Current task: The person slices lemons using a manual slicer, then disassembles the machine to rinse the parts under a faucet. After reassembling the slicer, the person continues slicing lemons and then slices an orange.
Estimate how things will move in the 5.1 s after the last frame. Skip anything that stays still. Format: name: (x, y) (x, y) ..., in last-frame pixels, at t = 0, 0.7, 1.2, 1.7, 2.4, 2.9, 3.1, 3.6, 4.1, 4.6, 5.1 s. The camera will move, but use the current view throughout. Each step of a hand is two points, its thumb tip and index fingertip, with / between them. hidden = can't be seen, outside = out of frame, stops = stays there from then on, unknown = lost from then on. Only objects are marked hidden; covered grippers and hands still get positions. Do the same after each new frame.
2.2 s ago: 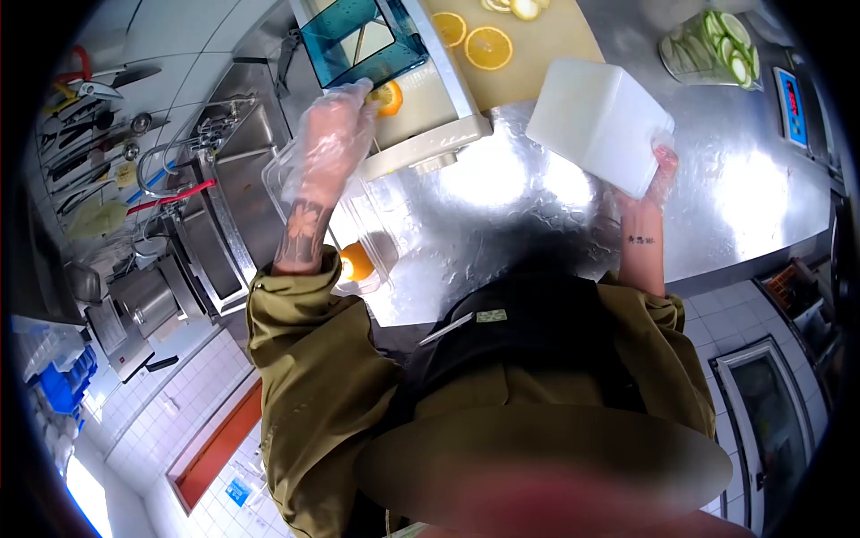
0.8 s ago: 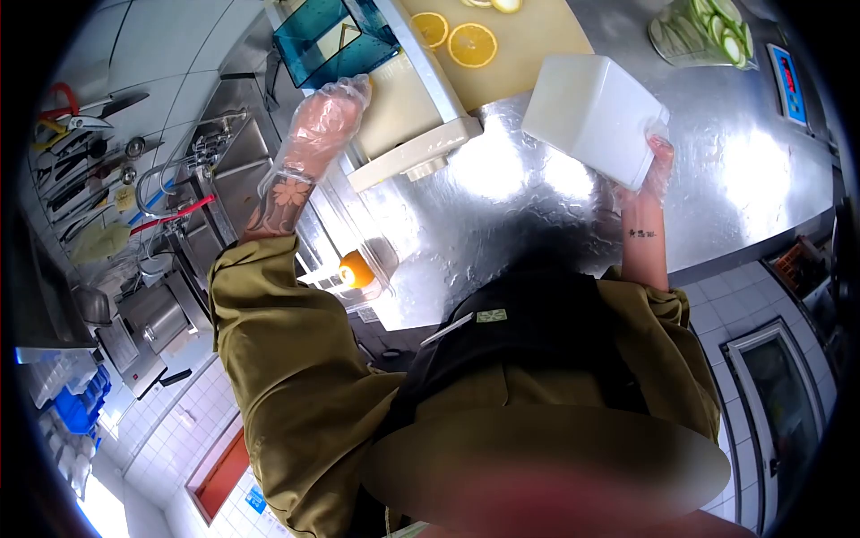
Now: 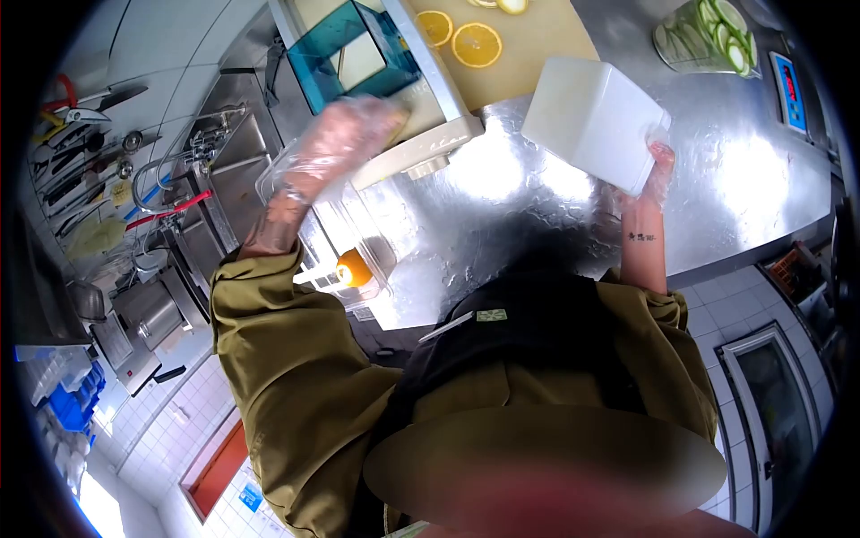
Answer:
white plastic slicer pusher: (595, 124) (618, 124) (613, 134) (626, 164) (611, 144) (238, 121) (293, 5) (273, 49) (307, 117) (288, 17) outside
teal sliding slicer carriage: (352, 59) (321, 54) (321, 54) (321, 54) (375, 93) (409, 75) (409, 75) (409, 75) (409, 75) (358, 8) outside
whole orange: (353, 268) (354, 269) (354, 269) (265, 37) (355, 120) (344, 130) (363, 115) hidden hidden hidden hidden
left hand: (385, 118)/(384, 106) (302, 99)/(304, 98) (353, 271)/(362, 240) (296, 52)/(281, 6) (340, 101)/(350, 81) (339, 117)/(345, 90) (355, 103)/(356, 88) (360, 85)/(349, 81) (332, 130)/(333, 123) (336, 121)/(322, 111) (343, 118)/(326, 110)
right hand: (651, 144)/(626, 104) (679, 158)/(645, 108) (655, 189)/(605, 102) (682, 225)/(646, 127) (702, 203)/(623, 85) (216, 124)/(187, 39) unknown

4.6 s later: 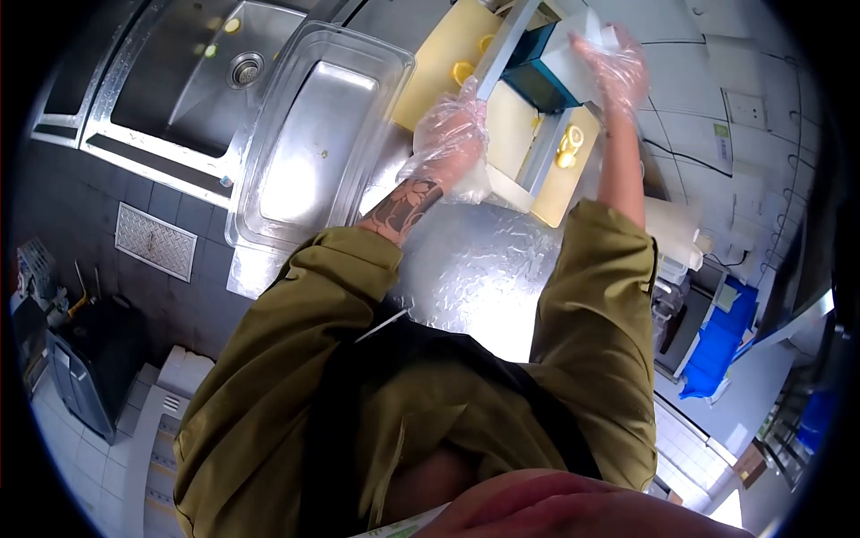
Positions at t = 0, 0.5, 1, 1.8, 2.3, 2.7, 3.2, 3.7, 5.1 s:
white plastic slicer pusher: (575, 56) (581, 43) (580, 59) (610, 295) (599, 269) (648, 188) (565, 115) (576, 50) (554, 88)
teal sliding slicer carriage: (540, 73) (547, 59) (537, 69) (522, 142) (536, 120) (552, 123) (522, 119) (544, 65) (512, 101)
whole orange: hidden hidden hidden (535, 148) (532, 120) (545, 121) hidden hidden hidden
left hand: (481, 108)/(467, 81) (486, 114)/(470, 86) (487, 108)/(467, 89) (515, 139)/(548, 132) (533, 114)/(533, 95) (548, 52)/(560, 47) (481, 123)/(466, 93) (479, 126)/(464, 96) (469, 127)/(461, 96)
right hand: (565, 41)/(607, 29) (578, 18)/(598, 10) (566, 52)/(614, 38) (627, 334)/(628, 298) (621, 313)/(617, 278) (669, 228)/(668, 183) (563, 139)/(567, 72) (576, 28)/(610, 17) (548, 85)/(585, 72)

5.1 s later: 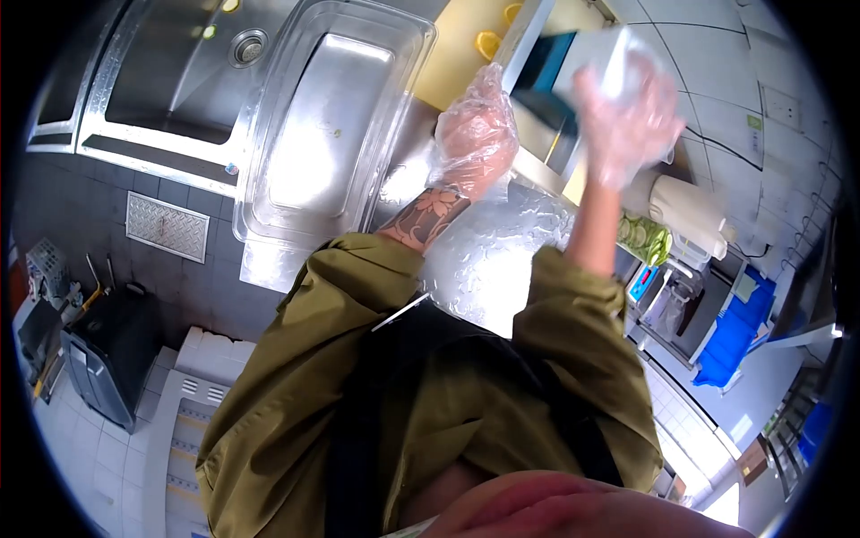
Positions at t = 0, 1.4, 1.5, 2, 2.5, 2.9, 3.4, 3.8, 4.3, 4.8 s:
white plastic slicer pusher: (595, 67) (583, 98) (610, 40) (578, 102) (617, 29) (607, 36) (584, 96) (617, 13) (579, 92) (610, 15)
teal sliding slicer carriage: (546, 77) (535, 105) (563, 53) (534, 105) (572, 44) (564, 51) (536, 100) (582, 22) (535, 100) (578, 30)
right hand: (589, 64)/(629, 52) (575, 95)/(615, 80) (599, 27)/(635, 25) (566, 100)/(614, 82) (600, 27)/(639, 19) (600, 22)/(631, 21) (561, 96)/(610, 78) outside (565, 92)/(608, 70) (601, 1)/outside

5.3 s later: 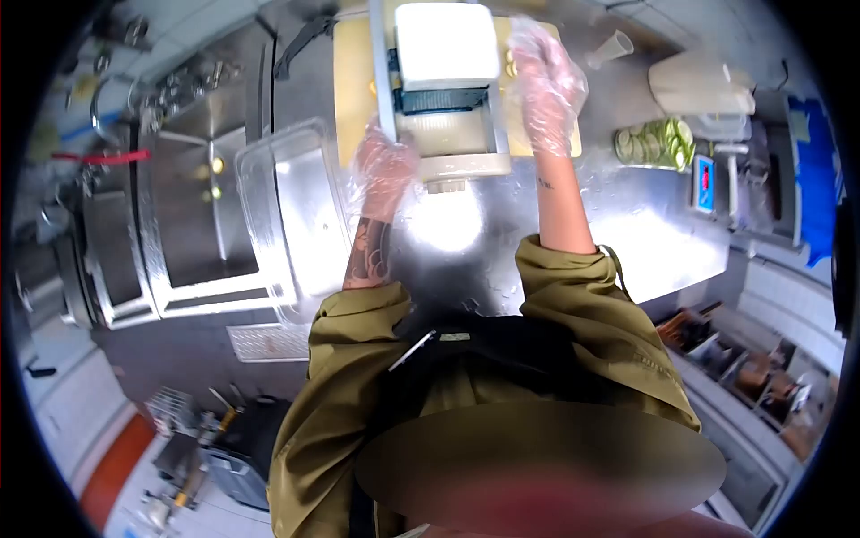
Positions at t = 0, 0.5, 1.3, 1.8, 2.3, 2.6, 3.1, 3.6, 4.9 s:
white plastic slicer pusher: (446, 46) (424, 50) (325, 67) (404, 54) (406, 54) (404, 61) (402, 59) (378, 75) (411, 67)
cream manual slicer body: (441, 105) (478, 88) (396, 94) (444, 92) (442, 78) (440, 77) (433, 81) (406, 82) (425, 79)
teal sliding slicer carriage: (438, 94) (438, 76) (347, 80) (430, 84) (432, 88) (426, 84) (428, 85) (418, 96) (441, 101)
bunch of orange slices: hidden (503, 60) (432, 61) (477, 76) (473, 58) (471, 55) (509, 46) stops
left hand: (401, 129)/(381, 120) (388, 144)/(373, 121) (361, 162)/(336, 135) (399, 148)/(383, 119) (393, 153)/(376, 119) (410, 151)/(372, 124) (411, 146)/(365, 125) (383, 176)/(349, 143) (386, 177)/(349, 142)
right hand: (497, 59)/(506, 42) (469, 119)/(488, 104) (395, 49)/(397, 41) (472, 41)/(470, 33) (487, 1)/outside (446, 23)/(444, 16) (495, 41)/(494, 39) (465, 4)/(467, 5) (467, 72)/(462, 39)

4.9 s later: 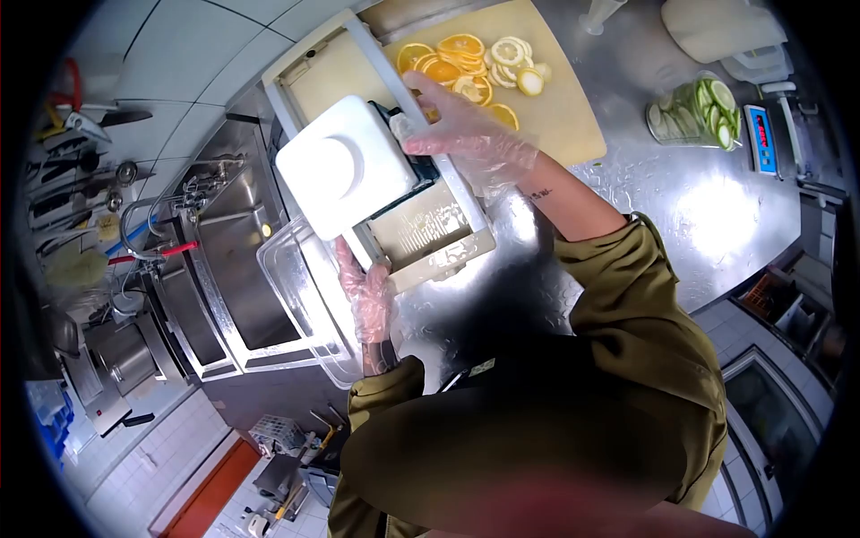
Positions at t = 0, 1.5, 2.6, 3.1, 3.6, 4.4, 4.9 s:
white plastic slicer pusher: (344, 165) (363, 212) (346, 127) (353, 179) (316, 37) (333, 82) (308, 42)
teal sliding slicer carriage: (407, 168) (363, 223) (363, 163) (362, 210) (343, 74) (354, 124) (334, 78)
left hand: (380, 262)/(342, 231) (379, 226)/(345, 194) (356, 221)/(345, 210) (359, 220)/(347, 207) (363, 220)/(349, 206) (363, 221)/(346, 203) (366, 216)/(343, 203)
right hand: (395, 155)/(402, 87) (363, 233)/(342, 172) (338, 143)/(328, 98) (363, 193)/(331, 160) (315, 62)/(298, 17) (337, 111)/(331, 57) (297, 62)/(301, 24)

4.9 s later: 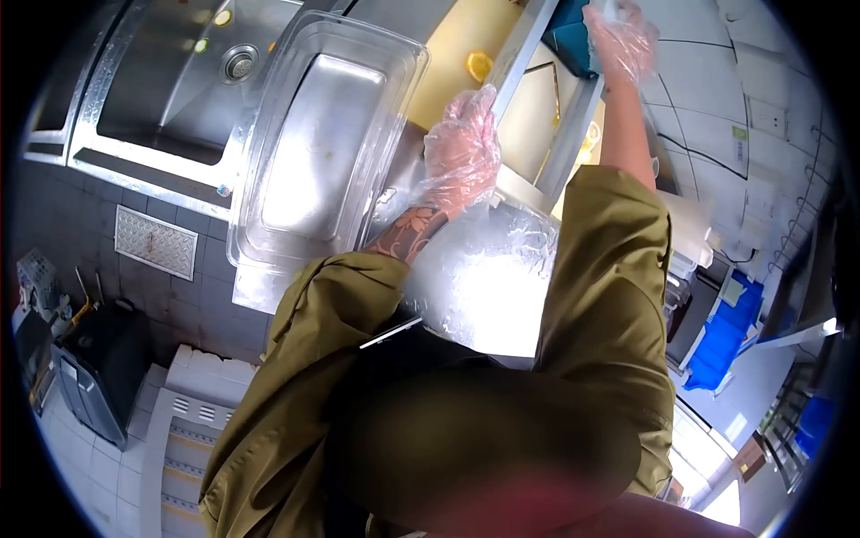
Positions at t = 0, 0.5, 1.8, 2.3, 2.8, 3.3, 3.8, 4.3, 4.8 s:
white plastic slicer pusher: (607, 20) (590, 76) (565, 128) (595, 44) (607, 27) (564, 137) (570, 121) (576, 105) (593, 46)
cream manual slicer body: (537, 105) (537, 105) (537, 105) (537, 105) (537, 105) (537, 105) (537, 105) (531, 125) (539, 115)
teal sliding slicer carriage: (570, 36) (545, 85) (523, 124) (554, 57) (569, 35) (525, 132) (581, 56) (534, 113) (560, 64)
right hand: (593, 13)/(616, 10) (565, 79)/(607, 62) (537, 137)/(585, 114) (570, 42)/(616, 36) (594, 10)/(619, 9) (571, 112)/(584, 115) (614, 2)/(625, 10) (536, 101)/(581, 82) (571, 40)/(602, 28)

